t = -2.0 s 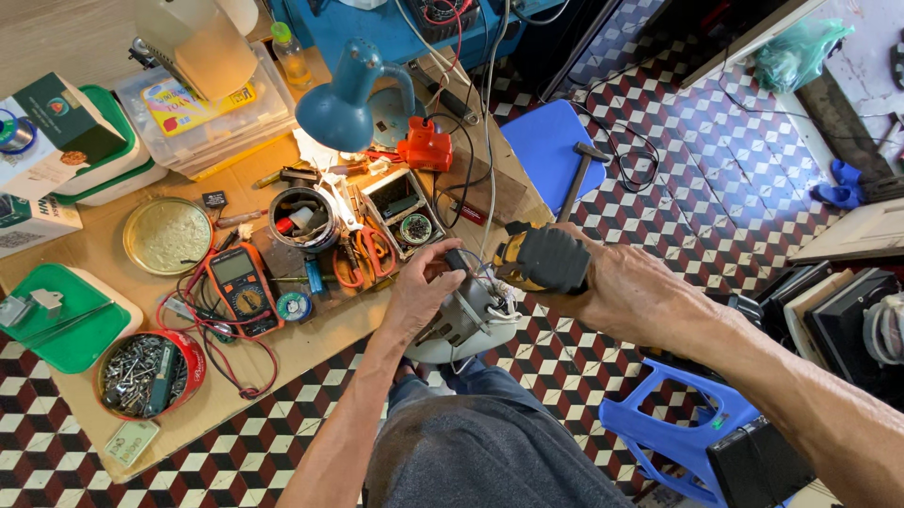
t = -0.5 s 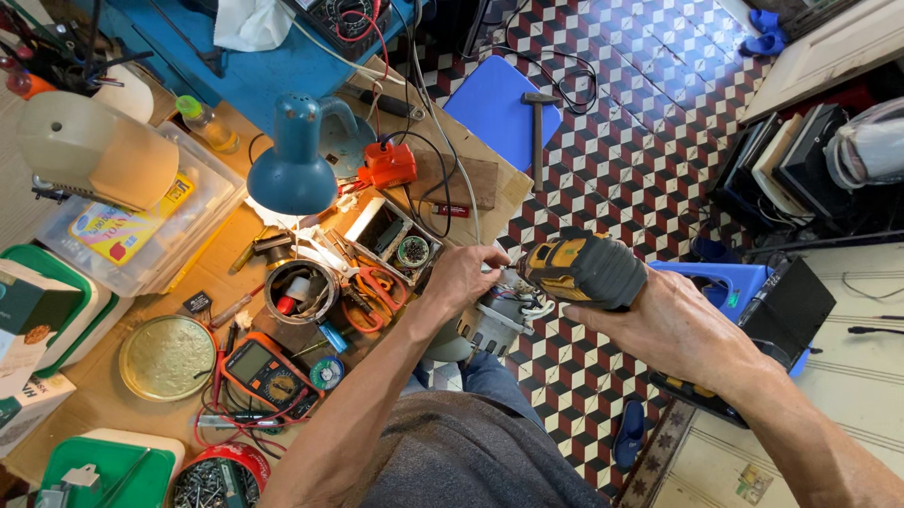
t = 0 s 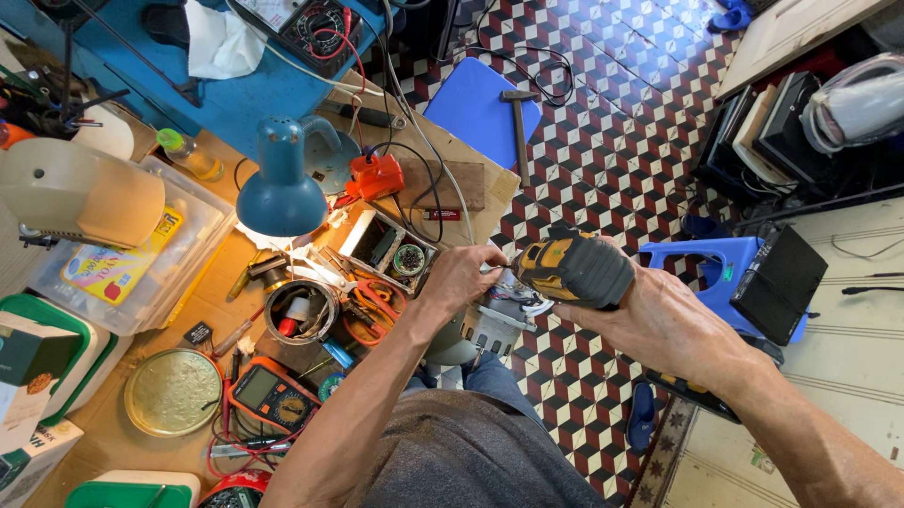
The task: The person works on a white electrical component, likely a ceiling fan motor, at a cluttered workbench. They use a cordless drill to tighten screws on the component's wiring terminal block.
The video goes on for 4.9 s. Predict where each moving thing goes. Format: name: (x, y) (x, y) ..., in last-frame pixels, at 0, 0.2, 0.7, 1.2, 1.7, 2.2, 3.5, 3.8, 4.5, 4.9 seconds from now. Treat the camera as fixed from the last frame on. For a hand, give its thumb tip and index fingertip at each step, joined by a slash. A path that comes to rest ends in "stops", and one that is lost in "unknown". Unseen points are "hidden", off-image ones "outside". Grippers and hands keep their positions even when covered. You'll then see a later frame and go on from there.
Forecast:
yellow and black cordless drill: (576, 270) (572, 273) (596, 272) (629, 326) (632, 326) (633, 326) (646, 330) (654, 332) (648, 335) (666, 340)
left hand: (504, 273)/(505, 264) (501, 275)/(500, 264) (494, 264)/(492, 257) (482, 252)/(478, 240) (484, 255)/(487, 238) (485, 256)/(487, 236) (474, 240)/(479, 236) (476, 244)/(483, 244) (494, 240)/(502, 242) (458, 281)/(473, 259)
right hand: (556, 314)/(581, 274) (556, 318)/(579, 276) (567, 315)/(578, 286) (583, 354)/(587, 333) (583, 351)/(586, 333) (585, 349)/(586, 344) (611, 342)/(604, 322) (625, 348)/(611, 335) (627, 344)/(608, 328) (647, 350)/(627, 332)

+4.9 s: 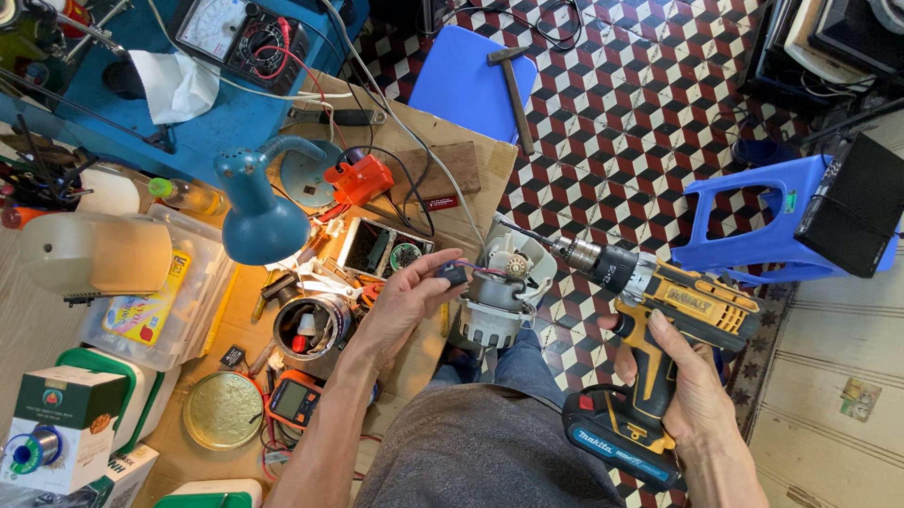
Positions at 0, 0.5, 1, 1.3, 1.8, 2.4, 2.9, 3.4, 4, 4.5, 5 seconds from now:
yellow and black cordless drill: (675, 303) (688, 312) (696, 317) (701, 330) (696, 336) (671, 326) (655, 310) (621, 278) (619, 279) (616, 282) (578, 231)
small black capacitor with wires: (451, 274) (444, 279) (467, 266) (472, 256) (473, 255) (484, 257) (492, 263) (499, 263) (501, 267) (507, 268) (509, 264)
left hand: (447, 282)/(461, 255) (445, 290)/(449, 263) (460, 279)/(459, 259) (466, 270)/(465, 249) (464, 266)/(461, 239) (475, 270)/(472, 255) (485, 275)/(481, 254) (490, 273)/(487, 257) (492, 275)/(491, 261) (495, 276)/(493, 262) (501, 273)/(509, 255)
right hand: (655, 318)/(633, 302) (665, 327)/(642, 307) (665, 331)/(648, 309) (668, 347)/(655, 315) (660, 356)/(650, 330) (628, 353)/(626, 333) (607, 348)/(609, 327) (587, 327)/(594, 298) (584, 320)/(594, 294) (601, 338)/(577, 314) (575, 289)/(578, 258)

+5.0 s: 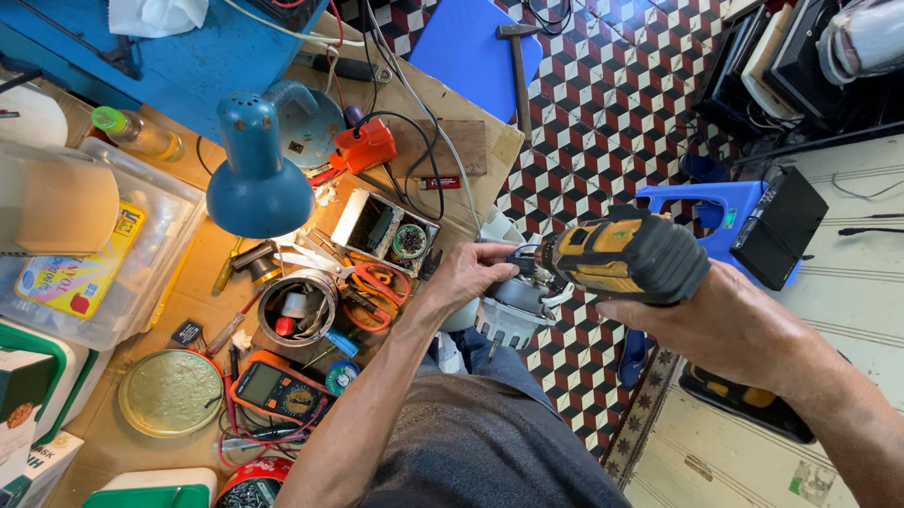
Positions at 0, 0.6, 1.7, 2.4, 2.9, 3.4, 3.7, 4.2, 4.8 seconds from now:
yellow and black cordless drill: (621, 258) (607, 260) (612, 260) (614, 255) (607, 254) (601, 258) stops
right hand: (610, 318)/(612, 283) (590, 322)/(608, 299) (598, 325)/(603, 293) (605, 315)/(619, 290) (615, 314)/(633, 283) (603, 314)/(623, 286) (609, 312)/(628, 286) (606, 310)/(629, 281) (603, 311)/(606, 271)

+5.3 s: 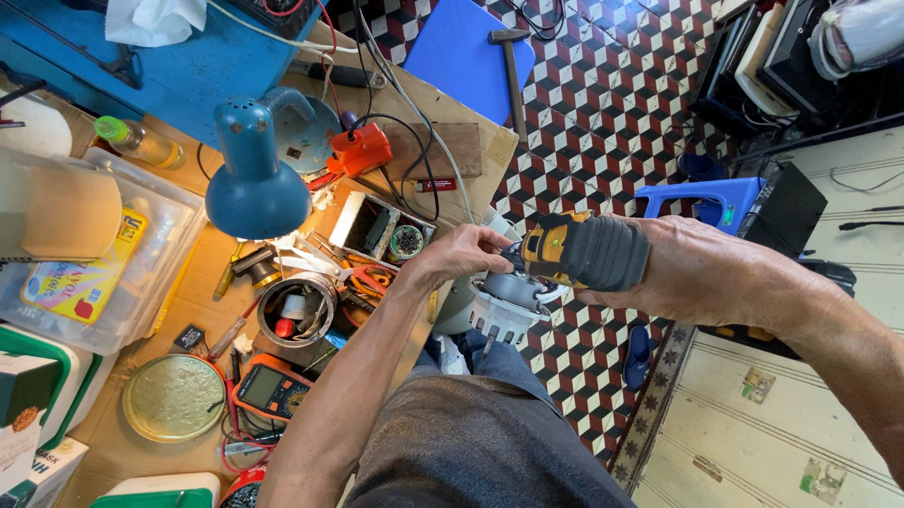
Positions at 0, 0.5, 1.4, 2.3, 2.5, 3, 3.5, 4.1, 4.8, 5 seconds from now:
yellow and black cordless drill: (582, 251) (584, 240) (638, 258) (243, 476) (231, 494) (229, 504) (243, 486) (248, 475) (208, 497) (208, 496)
small black capacitor with wires: (514, 257) (514, 255) (333, 313) (333, 313) (333, 313) (333, 313) (333, 313) (333, 313) hidden hidden
left hand: (505, 272)/(506, 248) (507, 270)/(503, 247) (392, 272)/(392, 256) outside (174, 500)/(162, 496) (185, 470)/(179, 464) (184, 467)/(174, 464) outside outside outside
right hand: (587, 311)/(587, 252) (586, 305)/(607, 282) (601, 301)/(600, 260) outside/(257, 485) outside/(244, 503) outside outside/(255, 493) outside/(264, 487) outside outside

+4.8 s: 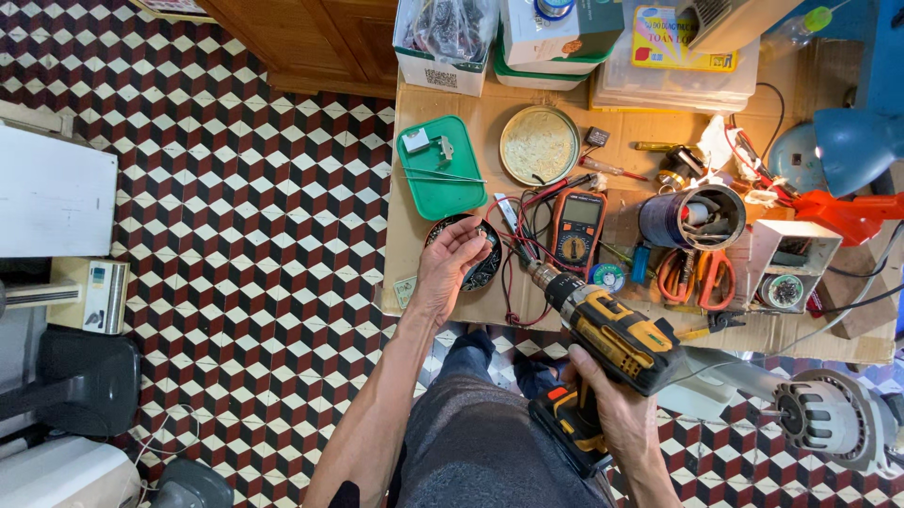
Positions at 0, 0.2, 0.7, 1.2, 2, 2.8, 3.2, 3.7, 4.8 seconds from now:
yellow and black cordless drill: (616, 336) (626, 339) (623, 344) (615, 340) (599, 335) (581, 336) (571, 331) stops
left hand: (477, 241)/(477, 223) (478, 241)/(479, 224) (484, 242)/(476, 218) (477, 242)/(475, 220) (440, 248)/(453, 231) (453, 260)/(444, 258) (463, 256)/(461, 239) stops
right hand: (576, 355)/(574, 351) (579, 355)/(577, 347) (579, 359)/(576, 344) (571, 357)/(569, 349) (557, 356)/(558, 346) (545, 359)/(548, 354) (534, 353)/(538, 352) stops

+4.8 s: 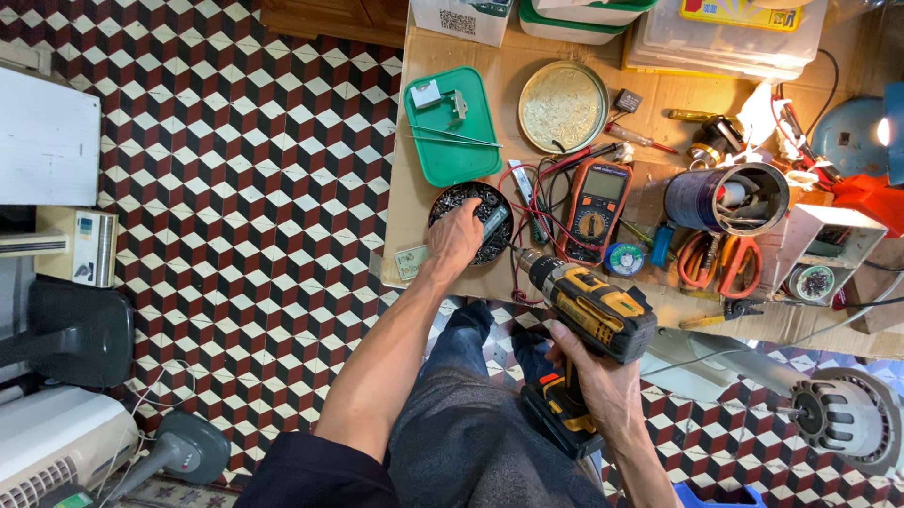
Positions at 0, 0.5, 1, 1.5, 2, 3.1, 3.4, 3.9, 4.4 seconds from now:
left hand: (475, 218)/(474, 200) (464, 231)/(448, 199) (485, 250)/(484, 220) (464, 226)/(451, 197) (478, 236)/(466, 210) (457, 221)/(448, 201) (473, 236)/(468, 211) (468, 233)/(457, 212) (468, 228)/(458, 200)

